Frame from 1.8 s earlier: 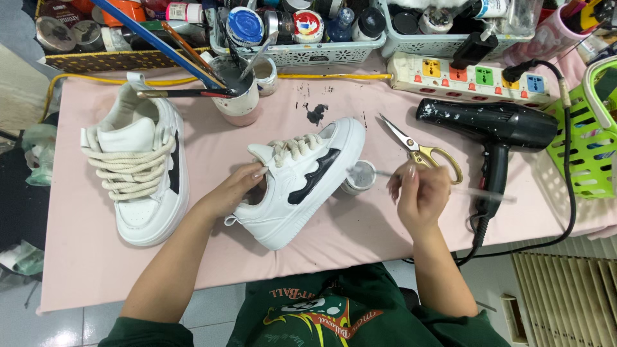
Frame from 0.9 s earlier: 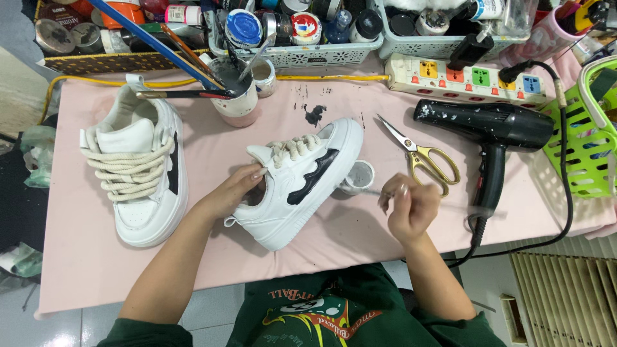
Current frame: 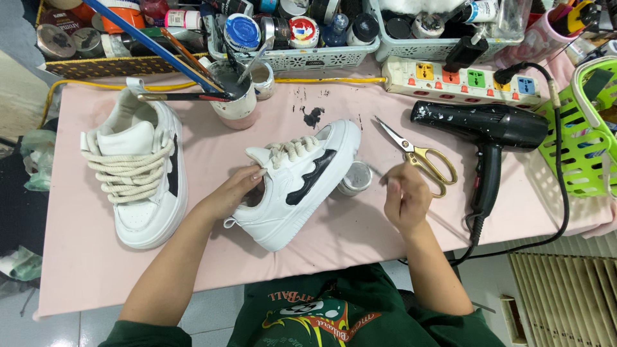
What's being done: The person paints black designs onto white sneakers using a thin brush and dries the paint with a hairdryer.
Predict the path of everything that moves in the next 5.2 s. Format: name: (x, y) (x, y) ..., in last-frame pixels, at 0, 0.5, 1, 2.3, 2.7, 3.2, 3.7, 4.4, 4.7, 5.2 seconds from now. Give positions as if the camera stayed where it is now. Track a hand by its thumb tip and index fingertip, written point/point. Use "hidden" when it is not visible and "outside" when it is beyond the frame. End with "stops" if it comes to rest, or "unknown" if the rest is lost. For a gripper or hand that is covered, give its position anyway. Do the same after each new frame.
thin paintbrush: (415, 189) (419, 189) (423, 174) (436, 168) (413, 211) (435, 165) (440, 129) (364, 64) (373, 54) (373, 54)
small white jar of grey paint: (356, 179) (356, 179) (356, 179) (356, 179) (356, 179) (380, 161) (381, 159) (357, 110) (360, 103) (360, 103)
right hand: (394, 180)/(402, 182) (401, 176)/(424, 171) (401, 158)/(406, 162) (408, 161)/(413, 165) (404, 201)/(410, 204) (400, 154)/(411, 158) (406, 127)/(417, 127) (355, 74)/(370, 74) (436, 89)/(455, 98) (476, 175)/(488, 173)

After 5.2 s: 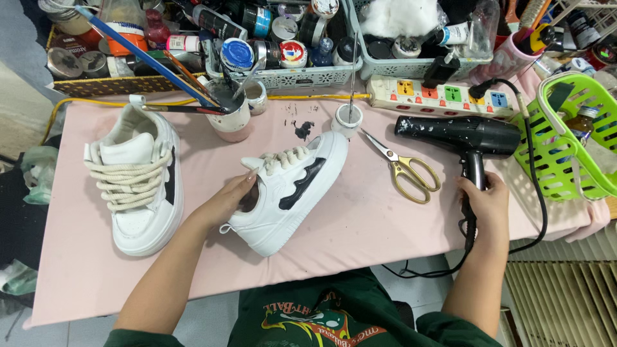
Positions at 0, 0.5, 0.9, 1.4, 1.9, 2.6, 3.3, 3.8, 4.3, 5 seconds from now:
black paint-speckled hairdryer: (468, 139) (475, 141) (449, 152) (465, 171) (464, 180) (444, 181) (430, 165) (461, 159) (476, 158) (484, 134)
right hand: (459, 181)/(470, 178) (465, 189)/(488, 177) (454, 195)/(470, 187) (449, 200)/(477, 187) (443, 203)/(493, 177) (445, 196)/(481, 174) (461, 172)/(470, 170) (454, 189)/(477, 179) (463, 193)/(485, 189) (468, 179)/(490, 165)

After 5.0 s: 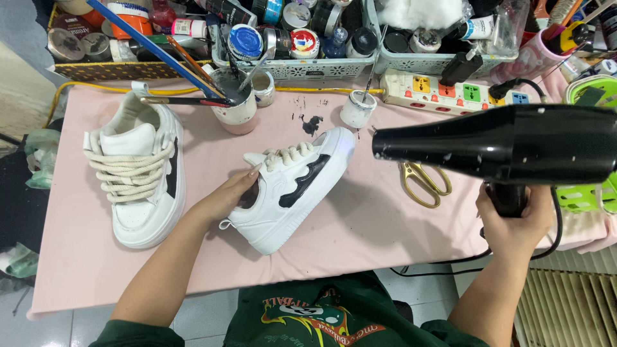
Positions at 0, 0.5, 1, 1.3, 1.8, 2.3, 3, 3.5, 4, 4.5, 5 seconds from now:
white sneaker with black wavy design: (287, 191) (287, 192) (287, 192) (288, 192) (288, 191) (288, 192) (286, 193) (284, 195) (276, 171) (248, 152) (283, 174)
thin paintbrush: (373, 66) (373, 66) (373, 66) (373, 66) (373, 66) (373, 66) (373, 66) (373, 66) (373, 66) (368, 72) (364, 78)
black paint-speckled hairdryer: (511, 147) (489, 123) (479, 147) (482, 160) (487, 170) (480, 178) (471, 216) (462, 228) (517, 139) (495, 149) (495, 149)
left hand: (256, 169)/(272, 178) (255, 172)/(272, 177) (254, 171)/(272, 171) (256, 171)/(274, 175) (254, 170)/(272, 175) (259, 170)/(273, 179) (252, 170)/(272, 176) (251, 170)/(271, 174) (228, 159)/(253, 158) (183, 158)/(216, 135) (242, 168)/(264, 165)
right hand: (485, 189)/(510, 176) (475, 174)/(497, 163) (467, 189)/(488, 180) (466, 198)/(488, 192) (468, 204)/(487, 201) (463, 209)/(486, 206) (445, 226)/(498, 213) (433, 241)/(481, 224) (492, 185)/(516, 187) (463, 150)/(477, 144) (359, 74)/(364, 83)

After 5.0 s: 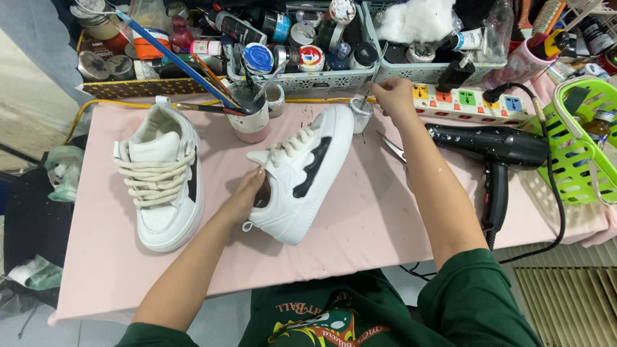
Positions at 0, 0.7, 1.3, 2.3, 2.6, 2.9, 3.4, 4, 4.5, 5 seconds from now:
white sneaker with black wavy design: (300, 175) (299, 181) (301, 179) (301, 178) (299, 178) (297, 180) (297, 180) (295, 183) (279, 188) (273, 180)
thin paintbrush: (371, 87) (438, 112) (420, 133) (417, 137) (419, 132) (425, 134) (423, 130) (438, 118) (397, 110) (459, 168)
left hand: (263, 170)/(281, 168) (264, 169)/(283, 170) (266, 169)/(281, 174) (265, 169)/(284, 172) (264, 168)/(283, 171) (263, 168)/(278, 171) (263, 170)/(279, 173) (263, 167)/(273, 175) (253, 173)/(243, 184) (239, 155)/(245, 160)
right hand: (368, 83)/(372, 91) (448, 102)/(454, 105) (402, 128)/(412, 125) (404, 132)/(415, 132) (408, 127)/(418, 129) (411, 127)/(420, 131) (410, 123)/(419, 127) (442, 111)/(447, 116) (376, 113)/(385, 116) (469, 156)/(475, 165)

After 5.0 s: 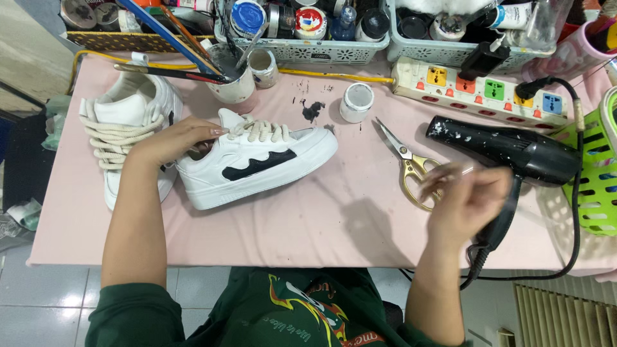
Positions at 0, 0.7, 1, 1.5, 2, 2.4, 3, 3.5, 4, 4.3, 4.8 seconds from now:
thin paintbrush: (453, 176) (398, 193) (389, 191) (391, 198) (360, 222) (338, 233) (363, 215) (406, 179) (394, 180) (403, 180) (428, 168)
left hand: (216, 132)/(226, 137) (216, 133)/(224, 137) (218, 131)/(224, 137) (223, 135)/(231, 144) (224, 136)/(219, 153) (225, 134)/(215, 152) (226, 134)/(225, 148) (226, 133)/(226, 148) (228, 143)/(222, 155) stops
right hand: (466, 165)/(472, 175) (386, 184)/(392, 186) (383, 182)/(390, 186) (376, 182)/(384, 187) (339, 202)/(348, 203) (317, 211)/(325, 212) (353, 193)/(362, 196) (387, 163)/(392, 168) (379, 168)/(388, 174) (385, 164)/(394, 171) (410, 152)/(416, 158)

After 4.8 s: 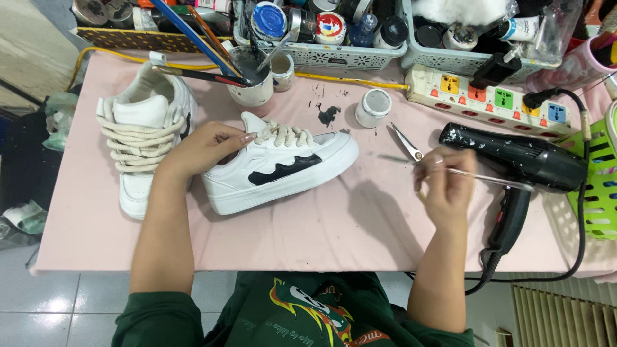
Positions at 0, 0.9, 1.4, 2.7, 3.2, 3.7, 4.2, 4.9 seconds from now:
thin paintbrush: (455, 172) (400, 83) (395, 87) (380, 44) stops
black paint-speckled hairdryer: (523, 160) (523, 160) (523, 160) (523, 160) (523, 156) (496, 169) (485, 174) (508, 171)
left hand: (250, 142)/(244, 157) (254, 153)/(249, 156) (254, 156)/(244, 160) (249, 140)/(240, 149) (247, 132)/(242, 138) (247, 131)/(245, 138) (248, 131)/(243, 140) (247, 130)/(241, 141)
right hand: (434, 156)/(440, 162) (386, 91)/(392, 86) (382, 92)/(391, 89) (474, 121)/(493, 131) (503, 198)/(525, 201) (482, 213)/(503, 204) (468, 210)/(493, 208) (480, 209)/(500, 207)

